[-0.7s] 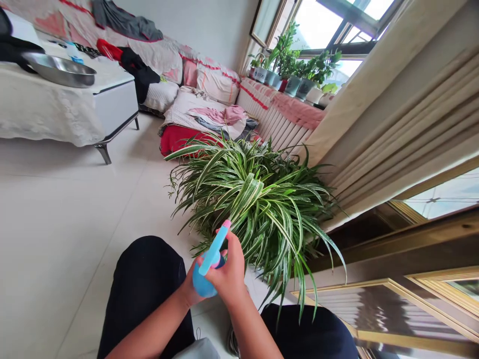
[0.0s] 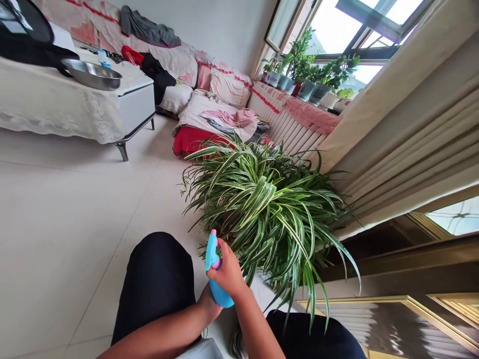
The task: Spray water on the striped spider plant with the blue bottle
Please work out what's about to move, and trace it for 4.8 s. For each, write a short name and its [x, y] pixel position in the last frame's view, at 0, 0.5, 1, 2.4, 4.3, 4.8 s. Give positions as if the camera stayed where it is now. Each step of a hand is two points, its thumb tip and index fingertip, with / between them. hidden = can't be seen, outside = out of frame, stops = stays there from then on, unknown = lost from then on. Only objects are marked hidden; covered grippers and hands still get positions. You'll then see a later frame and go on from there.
blue spray bottle with pink nozzle: [217, 278] [235, 260] [317, 225] [284, 306] [259, 318] [256, 319]
right hand: [212, 268]/[214, 240] [236, 253]/[247, 228] [332, 196]/[336, 177] [288, 315]/[311, 274] [251, 312]/[264, 283] [248, 312]/[262, 281]

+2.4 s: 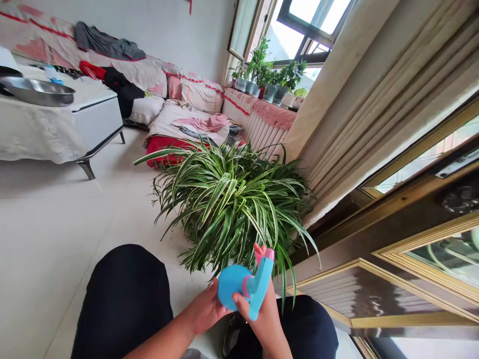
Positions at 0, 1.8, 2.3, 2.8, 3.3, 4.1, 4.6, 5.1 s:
blue spray bottle with pink nozzle: [242, 286] [221, 304] [219, 305] [215, 300] [212, 298] [214, 299] [216, 297] [221, 299]
right hand: [239, 291]/[262, 250] [213, 300]/[227, 270] [212, 300]/[225, 269] [211, 296]/[216, 271] [209, 294]/[215, 271] [210, 294]/[215, 279] [215, 289]/[227, 261] [224, 289]/[228, 270]

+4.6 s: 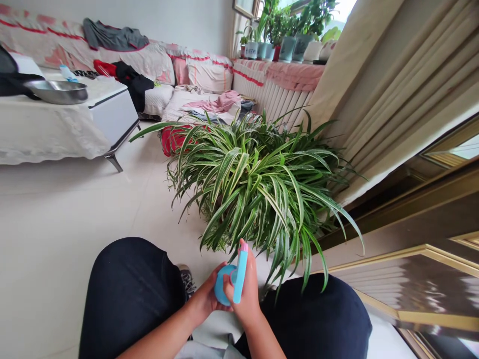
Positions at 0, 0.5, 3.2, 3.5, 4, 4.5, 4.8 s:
blue spray bottle with pink nozzle: [232, 281] [238, 283] [221, 292] [225, 284] [245, 279] [252, 282] [253, 283]
left hand: [218, 271]/[227, 264] [227, 272]/[237, 274] unknown
right hand: [229, 274]/[241, 245] [240, 274]/[243, 254] [222, 270]/[225, 258] [228, 269]/[232, 252] [248, 265]/[253, 246] [256, 270]/[262, 254] [256, 276]/[276, 249]

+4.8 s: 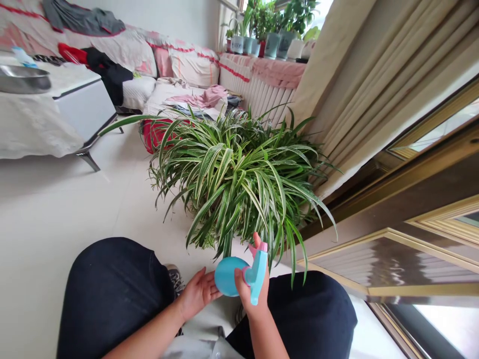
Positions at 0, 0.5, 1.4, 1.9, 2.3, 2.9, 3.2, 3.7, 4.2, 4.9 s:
blue spray bottle with pink nozzle: [237, 275] [237, 279] [239, 282] [239, 286] [237, 284] [237, 284] [237, 285] [225, 292] [217, 276] [226, 266]
left hand: [210, 267]/[223, 272] [211, 271]/[225, 276] [212, 272]/[226, 280] [211, 274]/[227, 279] [214, 278]/[225, 278] [216, 280]/[227, 282] [218, 279]/[229, 281] [227, 308]/[228, 264] [225, 269]/[221, 235] [232, 254]/[232, 239]
right hand: [239, 267]/[258, 240] [239, 271]/[246, 248] [236, 277]/[248, 245] [235, 279]/[239, 265] [232, 276]/[248, 246] [233, 274]/[239, 259] [233, 273]/[238, 261] [212, 302]/[228, 256] [241, 273]/[236, 245] [235, 259]/[219, 257]

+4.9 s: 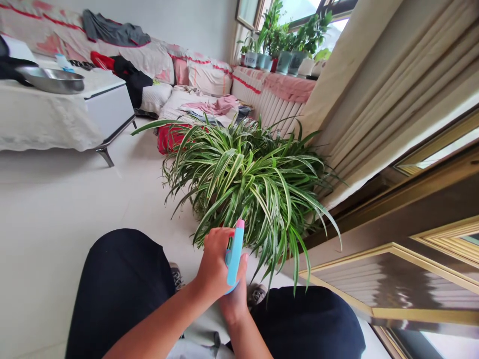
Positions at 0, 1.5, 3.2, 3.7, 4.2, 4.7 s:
blue spray bottle with pink nozzle: [233, 263] [229, 266] [214, 236] [213, 193] [215, 253] [218, 255]
left hand: [240, 251]/[242, 237] [235, 248]/[237, 241] [223, 213]/[222, 207] [219, 172]/[225, 163] [227, 219]/[227, 214] [225, 221]/[227, 227]

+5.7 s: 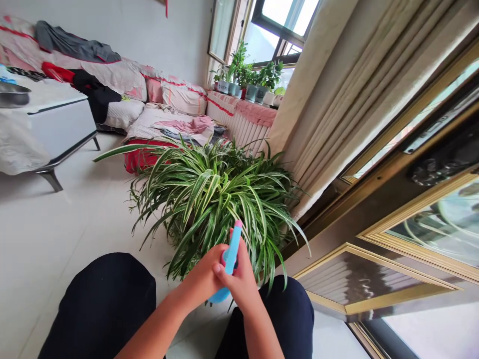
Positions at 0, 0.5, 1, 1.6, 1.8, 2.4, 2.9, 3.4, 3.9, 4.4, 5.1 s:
blue spray bottle with pink nozzle: [226, 271] [256, 260] [262, 260] [264, 259] [263, 260] [257, 261] [249, 260] [244, 265] [225, 272] [215, 279] [202, 268]
left hand: [230, 269]/[234, 266] [233, 266]/[243, 253] [237, 260]/[244, 257] [238, 262]/[247, 257] [236, 259]/[244, 258] [227, 250]/[241, 253] [219, 249]/[236, 248] [222, 252]/[239, 255] [218, 268]/[226, 267] [201, 273]/[210, 273] [193, 273]/[205, 269]
right hand: [214, 264]/[229, 232] [266, 233]/[266, 218] [272, 240]/[273, 226] [274, 242]/[289, 220] [276, 243]/[289, 223] [270, 246]/[270, 232] [255, 246]/[260, 227] [249, 245]/[246, 234] [225, 259]/[218, 237] [219, 256]/[212, 247] [192, 261]/[208, 228]

